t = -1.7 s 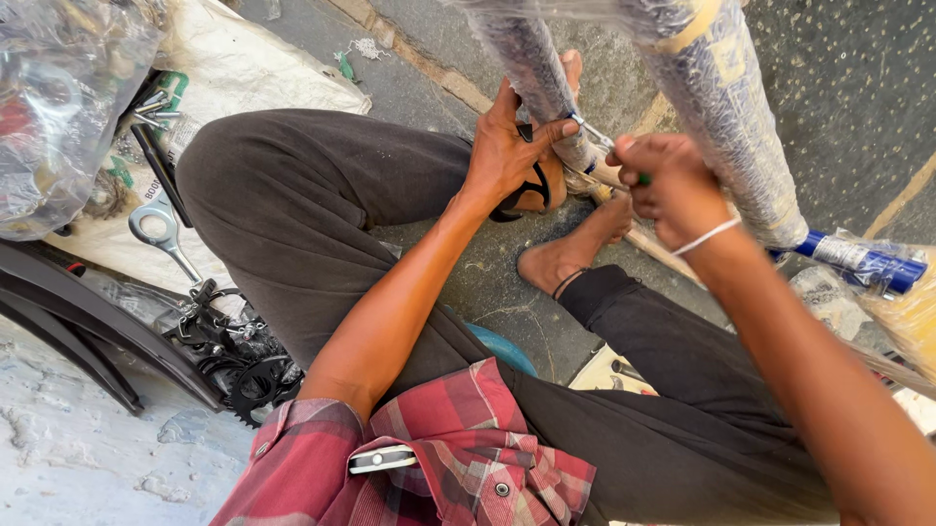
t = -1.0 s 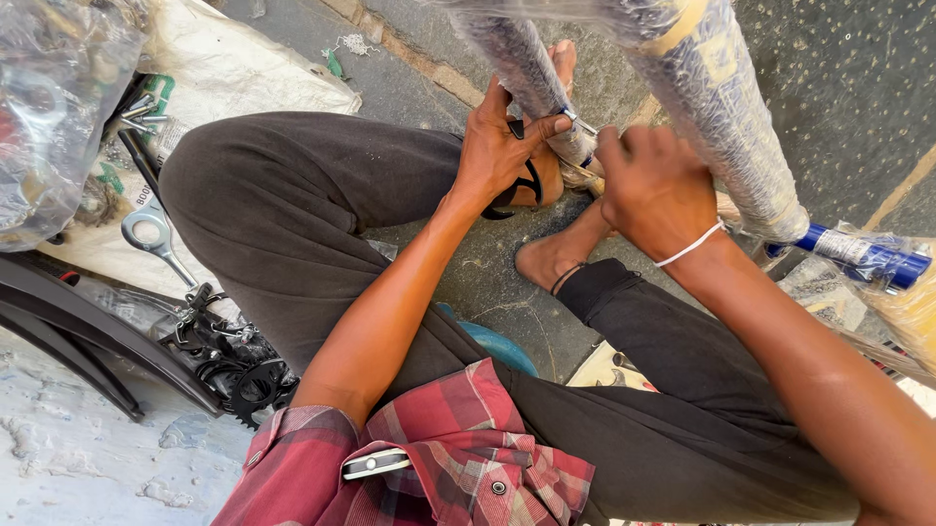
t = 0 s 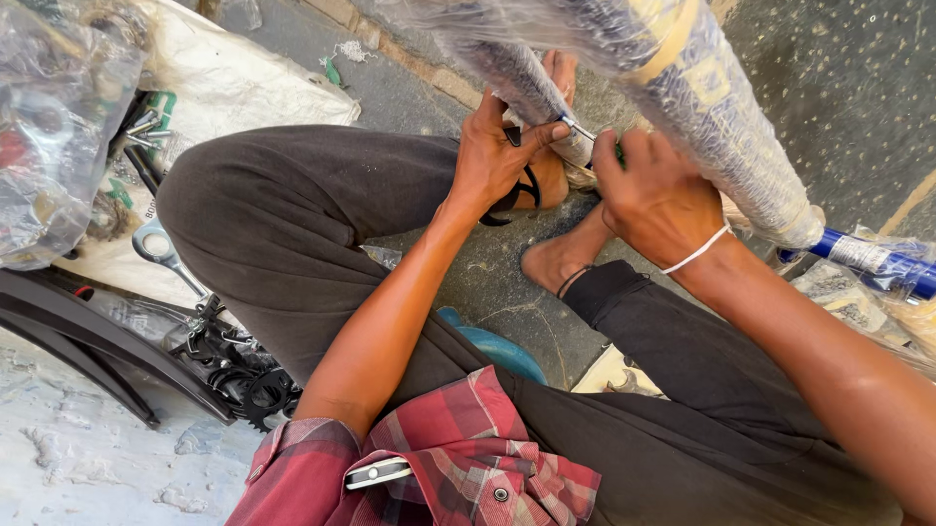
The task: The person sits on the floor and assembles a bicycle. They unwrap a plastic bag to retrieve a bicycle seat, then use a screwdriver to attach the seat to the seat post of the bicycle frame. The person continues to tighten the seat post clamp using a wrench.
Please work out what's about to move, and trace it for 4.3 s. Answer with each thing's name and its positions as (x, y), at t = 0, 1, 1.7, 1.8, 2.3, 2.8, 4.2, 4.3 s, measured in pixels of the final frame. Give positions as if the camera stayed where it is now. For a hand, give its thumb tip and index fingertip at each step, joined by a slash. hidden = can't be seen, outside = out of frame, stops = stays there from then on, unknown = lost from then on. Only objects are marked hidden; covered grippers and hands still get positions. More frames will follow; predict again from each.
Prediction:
green-handled screwdriver: (591, 136) (590, 141) (605, 159) (586, 138) (584, 138) (581, 138) (579, 138) (589, 147)
right hand: (617, 183)/(612, 144) (596, 157)/(607, 148) (599, 177)/(609, 149) (618, 189)/(609, 152) (607, 186)/(605, 154) (609, 182)/(602, 145) (599, 174)/(601, 146) (590, 165)/(599, 144)

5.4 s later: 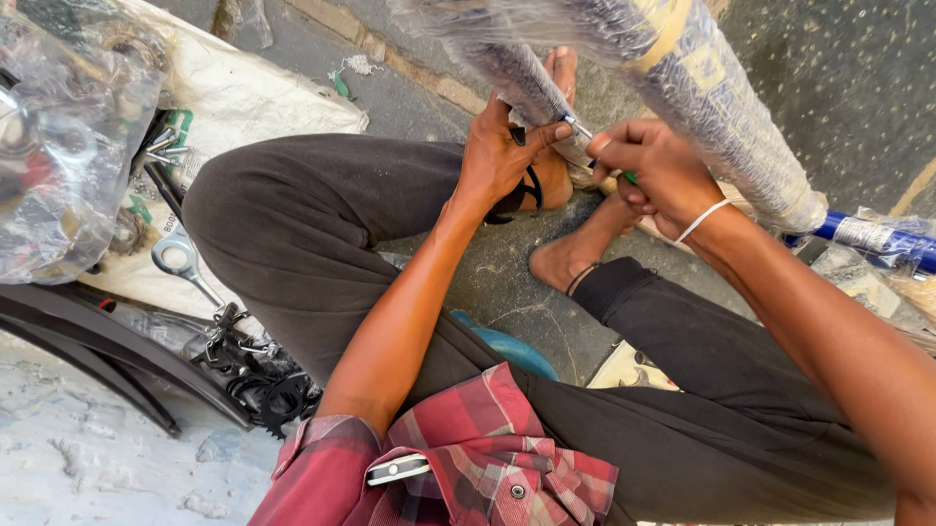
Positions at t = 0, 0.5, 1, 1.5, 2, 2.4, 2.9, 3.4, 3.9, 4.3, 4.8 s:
green-handled screwdriver: (622, 169) (616, 162) (593, 134) (588, 129) (590, 133) (594, 130) (589, 130) (588, 128) (590, 127) (612, 147) (593, 127)
left hand: (567, 129)/(534, 90) (568, 130)/(539, 96) (569, 126)/(545, 101) (565, 126)/(538, 102) (565, 127)/(531, 114) (566, 125)/(533, 110) (567, 126)/(535, 109) (568, 126)/(542, 99) stops
right hand: (601, 148)/(601, 156) (598, 147)/(599, 149) (604, 153)/(610, 136) (603, 164)/(611, 142) (603, 139)/(594, 149) (599, 154)/(602, 136) (620, 166)/(616, 142) (606, 163)/(614, 145) (605, 174)/(609, 138) (605, 164)/(616, 145) (615, 162)/(615, 141)

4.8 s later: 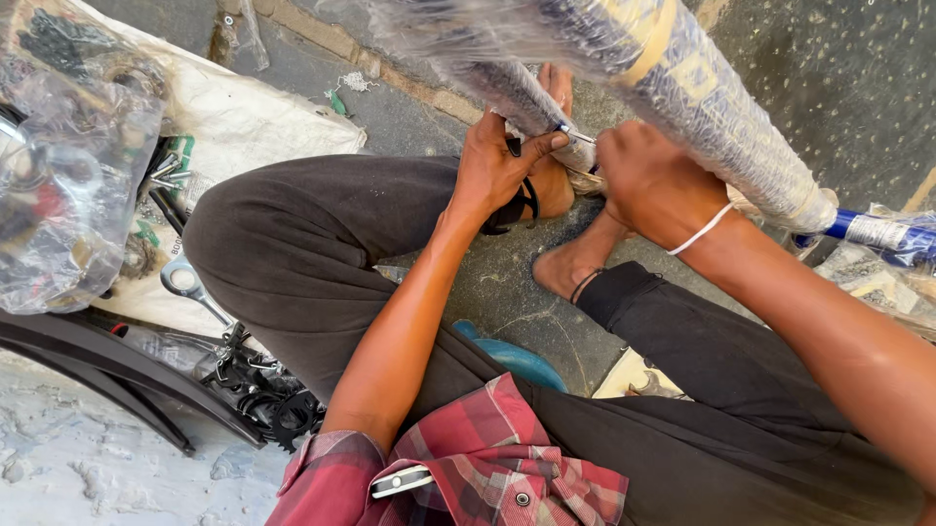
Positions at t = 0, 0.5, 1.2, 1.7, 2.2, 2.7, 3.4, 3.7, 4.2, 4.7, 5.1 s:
green-handled screwdriver: (588, 139) (607, 152) (594, 147) (607, 135) (590, 131) (599, 137) (596, 141) (603, 145) (598, 131) (599, 132) (604, 141)
right hand: (612, 173)/(611, 152) (586, 157)/(623, 148) (608, 170)/(617, 143) (570, 126)/(575, 131) (570, 127)/(581, 154) (572, 129)/(567, 155) (570, 127)/(567, 159) (567, 130)/(570, 150) (571, 124)/(568, 159) (571, 124)/(568, 156) (572, 129)/(572, 151)

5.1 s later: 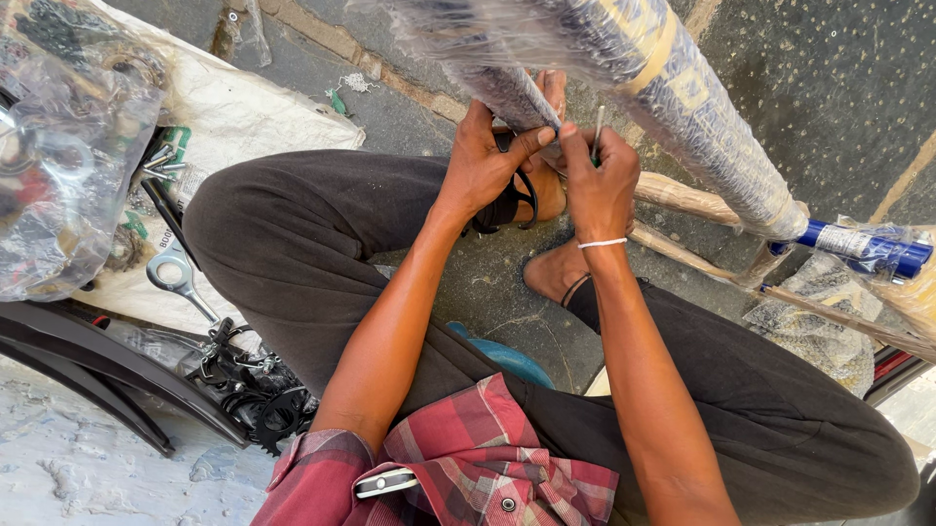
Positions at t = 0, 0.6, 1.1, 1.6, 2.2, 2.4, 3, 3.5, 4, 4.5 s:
green-handled screwdriver: (597, 140) (595, 141) (616, 169) (606, 157) (603, 169) (598, 151) (605, 169) (596, 163) (590, 149) (619, 168)
black plastic bottle cage: (513, 191) (513, 192) (515, 196) (517, 194) (518, 195) (520, 195) (521, 195) (522, 195) (523, 194) (524, 214)
left hand: (547, 135)/(521, 108) (547, 135)/(522, 97) (552, 132)/(521, 93) (551, 131)/(522, 93) (548, 133)/(519, 85) (547, 132)/(517, 86) (547, 131)/(513, 80) (548, 129)/(517, 78) (549, 128)/(520, 80) (566, 155)/(532, 115)
right hand: (566, 128)/(565, 150) (564, 127)/(565, 142) (582, 156)/(592, 148) (578, 142)/(585, 142) (581, 153)/(588, 143) (577, 134)/(578, 136) (579, 156)/(588, 148) (579, 151)/(589, 144) (578, 142)/(584, 152) (611, 177)/(608, 162)

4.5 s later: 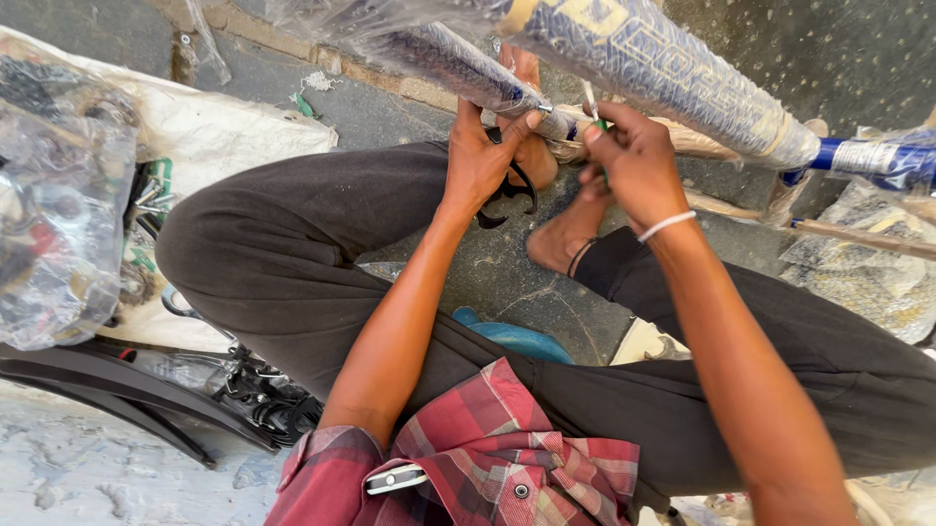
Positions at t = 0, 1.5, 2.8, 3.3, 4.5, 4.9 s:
green-handled screwdriver: (598, 118) (570, 116) (607, 124) (574, 128) (564, 114) (594, 131)
left hand: (537, 115)/(497, 78) (544, 114)/(513, 100) (544, 114)/(513, 97) (540, 124)/(509, 112) (538, 123)/(509, 101) (538, 123)/(506, 98)
right hand: (590, 131)/(586, 114) (602, 171)/(588, 118) (580, 137)/(589, 138) (545, 116)/(553, 108) (544, 96)/(558, 119) (557, 113)/(559, 113)

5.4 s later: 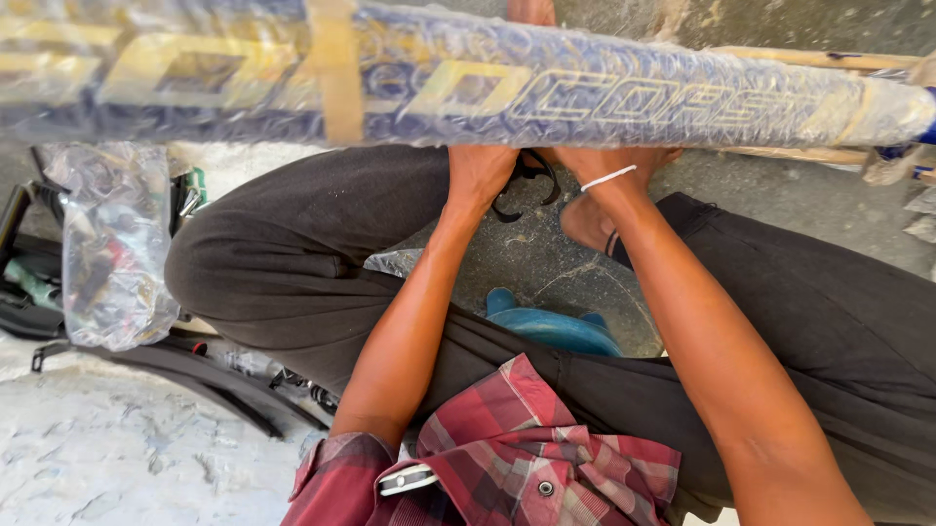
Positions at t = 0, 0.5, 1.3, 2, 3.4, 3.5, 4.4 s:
green-handled screwdriver: (613, 77) (622, 57) (583, 148) hidden (531, 128) (537, 135) (586, 191)
black plastic bottle cage: (526, 181) (536, 200) (538, 229) (446, 217) (456, 166) (459, 169) (541, 197)
left hand: (531, 111)/(524, 94) (534, 144)/(529, 130) (529, 136)/(539, 158) (386, 112)/(405, 116) (384, 88)/(390, 99) (393, 92)/(404, 98) (529, 120)/(520, 109)
right hand: (534, 58)/(555, 71) (574, 78)/(586, 60) (539, 149)/(540, 143) (547, 182)/(559, 168) (517, 133)/(514, 140) (542, 122)/(529, 130) (600, 116)/(615, 112)

